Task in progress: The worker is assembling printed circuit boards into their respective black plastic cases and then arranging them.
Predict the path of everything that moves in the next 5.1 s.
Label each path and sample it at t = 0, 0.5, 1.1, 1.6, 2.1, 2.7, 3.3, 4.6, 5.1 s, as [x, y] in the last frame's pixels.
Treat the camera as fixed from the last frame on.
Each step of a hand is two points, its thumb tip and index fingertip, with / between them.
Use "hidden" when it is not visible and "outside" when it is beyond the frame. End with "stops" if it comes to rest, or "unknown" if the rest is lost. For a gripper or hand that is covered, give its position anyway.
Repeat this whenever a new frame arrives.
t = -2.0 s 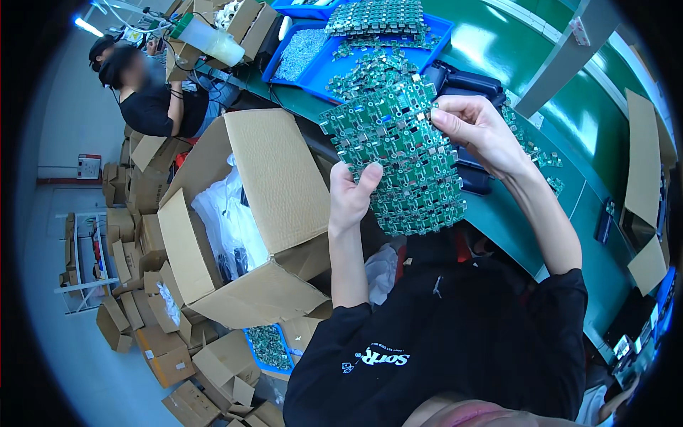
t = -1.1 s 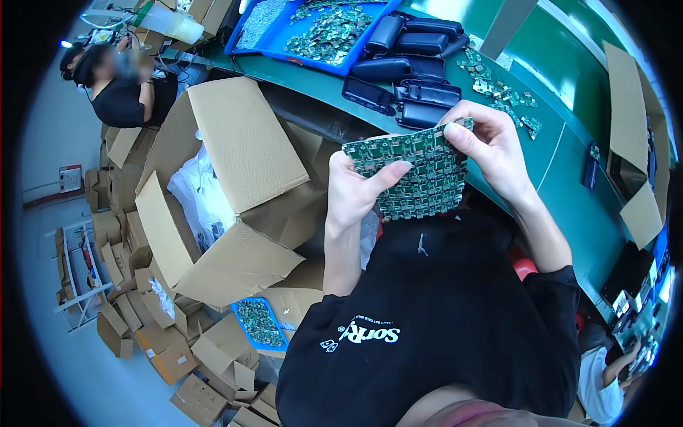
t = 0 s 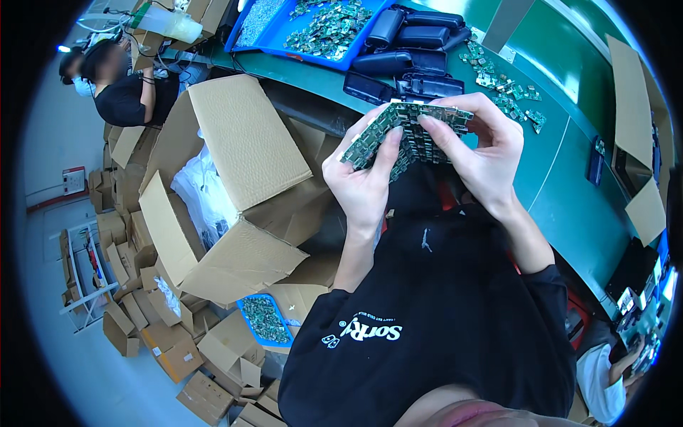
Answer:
green circuit board panel: [403, 135] [310, 99] [318, 101] [258, 32] [261, 11] [269, 11] [283, 8] outside outside
broken-off half of circuit board panel: hidden [432, 49] outside outside stops
left hand: [395, 131]/[381, 108] [262, 91]/[271, 70] [272, 86]/[282, 70] [229, 28]/[235, 20] [261, 12]/[261, 11] [265, 12]/[266, 10] [264, 5]/outside outside outside
right hand: [425, 125]/[432, 105] [417, 50]/[448, 21] outside [271, 9]/outside [285, 13]/outside [291, 20]/outside outside outside outside

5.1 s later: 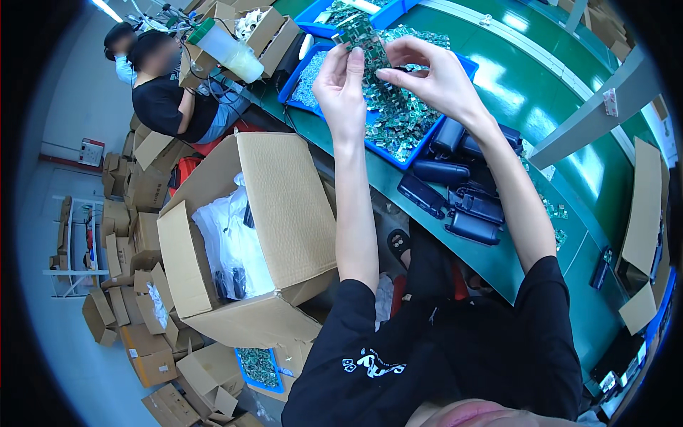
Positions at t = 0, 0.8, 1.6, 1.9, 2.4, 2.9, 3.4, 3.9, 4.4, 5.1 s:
green circuit board panel: [368, 56] [348, 54] [350, 63] [347, 62] [367, 72] [364, 80] [409, 101] [397, 99] [415, 96] [410, 109]
left hand: [359, 51]/[358, 44] [348, 51]/[351, 41] [376, 84]/[375, 70] [377, 77]/[376, 65] [388, 101]/[386, 84] [380, 101]/[379, 87] [396, 117]/[390, 93] [394, 108]/[385, 89] [392, 99]/[383, 81] [385, 68]/[391, 58]
right hand: [386, 70]/[387, 55] [376, 68]/[381, 52] [384, 96]/[387, 85] [387, 93]/[389, 79] [397, 109]/[396, 88] [397, 103]/[392, 86] [404, 67]/[407, 58] [406, 94]/[400, 80] [430, 87]/[432, 74] [400, 46]/[405, 45]

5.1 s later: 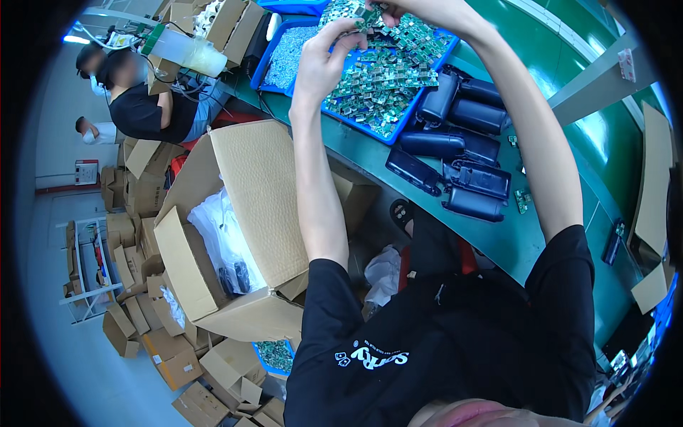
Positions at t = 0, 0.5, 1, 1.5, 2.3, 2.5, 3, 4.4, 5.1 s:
handful of small circuit boards: [366, 19] [333, 43] [335, 49] [321, 85] [319, 68] [329, 87] [331, 82] [312, 85] [342, 80]
left hand: [356, 36]/[361, 24] [337, 44]/[334, 35] [346, 66]/[346, 57] [341, 83]/[335, 79] [319, 68]/[334, 72] [341, 83]/[340, 79] [344, 74]/[351, 70] [321, 78]/[323, 69] [352, 76]/[336, 63]
right hand: [367, 9]/[375, 7] [348, 55]/[343, 41] [337, 34]/[338, 29] [368, 98]/[364, 85] [347, 71]/[342, 72] [368, 83]/[361, 72] [340, 68]/[334, 53] [383, 75]/[371, 48] [369, 93]/[352, 56]

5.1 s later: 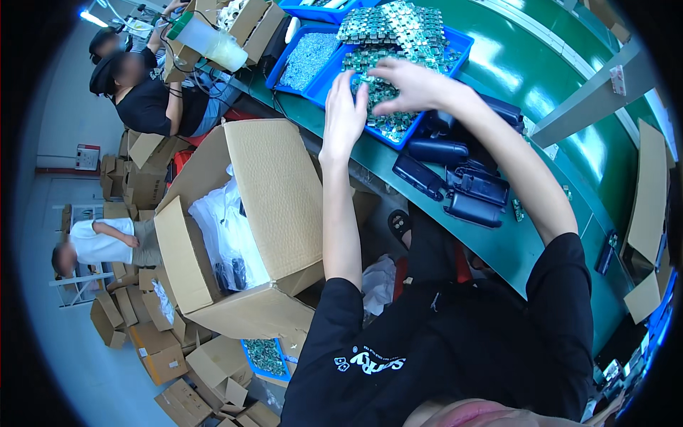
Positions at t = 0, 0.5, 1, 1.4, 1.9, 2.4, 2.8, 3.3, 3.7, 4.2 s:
handful of small circuit boards: [355, 85] [350, 76] [357, 52] [541, 151] [542, 173] [558, 200] stops
black case with fitted circuit board: [606, 252] [606, 252] [606, 252] [606, 252] [606, 252] [606, 252] [606, 252] [608, 262] [635, 289] [663, 253]
black plastic case: [473, 210] [473, 210] [473, 210] [473, 210] [473, 210] [486, 212] [496, 219] [510, 275] [517, 282] [508, 262]
left hand: [365, 83]/[351, 70] [337, 60]/[337, 60] [328, 39]/[339, 32] [474, 137]/[477, 124] [505, 241]/[506, 226] [477, 192]/[477, 171] [482, 202]/[494, 199] [497, 277]/[497, 275] [498, 294]/[512, 257] [493, 263]/[504, 238]
right hand: [379, 101]/[366, 65] [361, 90]/[362, 64] [343, 41]/[347, 42] [543, 121]/[524, 111] [531, 171]/[541, 154] [514, 243]/[524, 230] [539, 242]/[552, 230] [603, 268]/[621, 260] [634, 294]/[649, 293] unknown

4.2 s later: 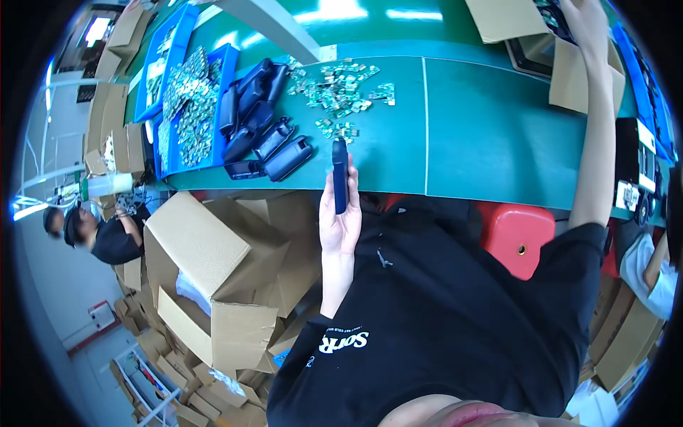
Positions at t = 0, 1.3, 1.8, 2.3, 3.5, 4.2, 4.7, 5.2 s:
black plastic case: [340, 176] [383, 152] [387, 159] [390, 162] [405, 147] [431, 77] stops
black plastic case: [288, 159] [288, 159] [288, 159] [288, 159] [288, 159] [296, 151] [263, 163] [328, 168]
small green circuit board: hidden [397, 135] [390, 139] [393, 143] [406, 126] [429, 57] stops
small green circuit board: [383, 94] [383, 94] [383, 94] [383, 94] [383, 94] [383, 94] [373, 84] [308, 151]
left hand: [329, 187]/[338, 157] [382, 146]/[376, 123] [386, 150]/[390, 131] [385, 151]/[393, 137] [391, 127]/[406, 122] [305, 164]/[283, 142] [268, 162]/[272, 147] [319, 165]/[338, 151]
right hand: outside [397, 146]/[401, 125] [397, 144]/[397, 129] [399, 148]/[398, 131] [411, 136]/[398, 103] [431, 58]/[423, 37] [393, 81]/[391, 67] [357, 135]/[355, 118]

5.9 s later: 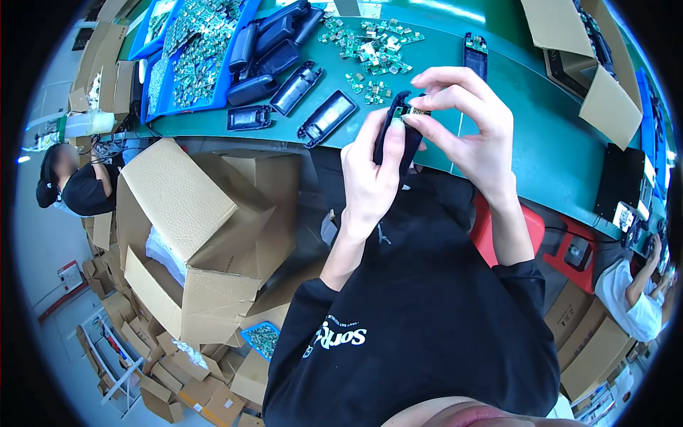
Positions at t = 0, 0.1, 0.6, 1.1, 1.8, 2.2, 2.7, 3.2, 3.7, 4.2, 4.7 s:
black plastic case: [398, 132] [401, 132] [409, 127] [446, 122] [446, 128] [445, 130] [449, 132] [449, 136] [447, 142] [452, 155] [452, 159]
small green circuit board: [413, 111] [411, 112] [420, 113] [454, 103] [457, 108] [455, 108] [461, 112] [462, 118] [458, 129] [467, 146] [464, 144]
left hand: [400, 121]/[408, 110] [396, 116]/[407, 109] [402, 112]/[417, 114] [433, 103]/[448, 118] unknown
right hand: [416, 117]/[415, 93] [415, 123]/[413, 92] [432, 123]/[423, 87] [461, 125]/[458, 82] [465, 125]/[459, 93] [464, 127]/[459, 96] [469, 119]/[470, 105] [467, 124]/[470, 112] [467, 133]/[470, 122] [472, 149]/[477, 141] [469, 148]/[473, 141]

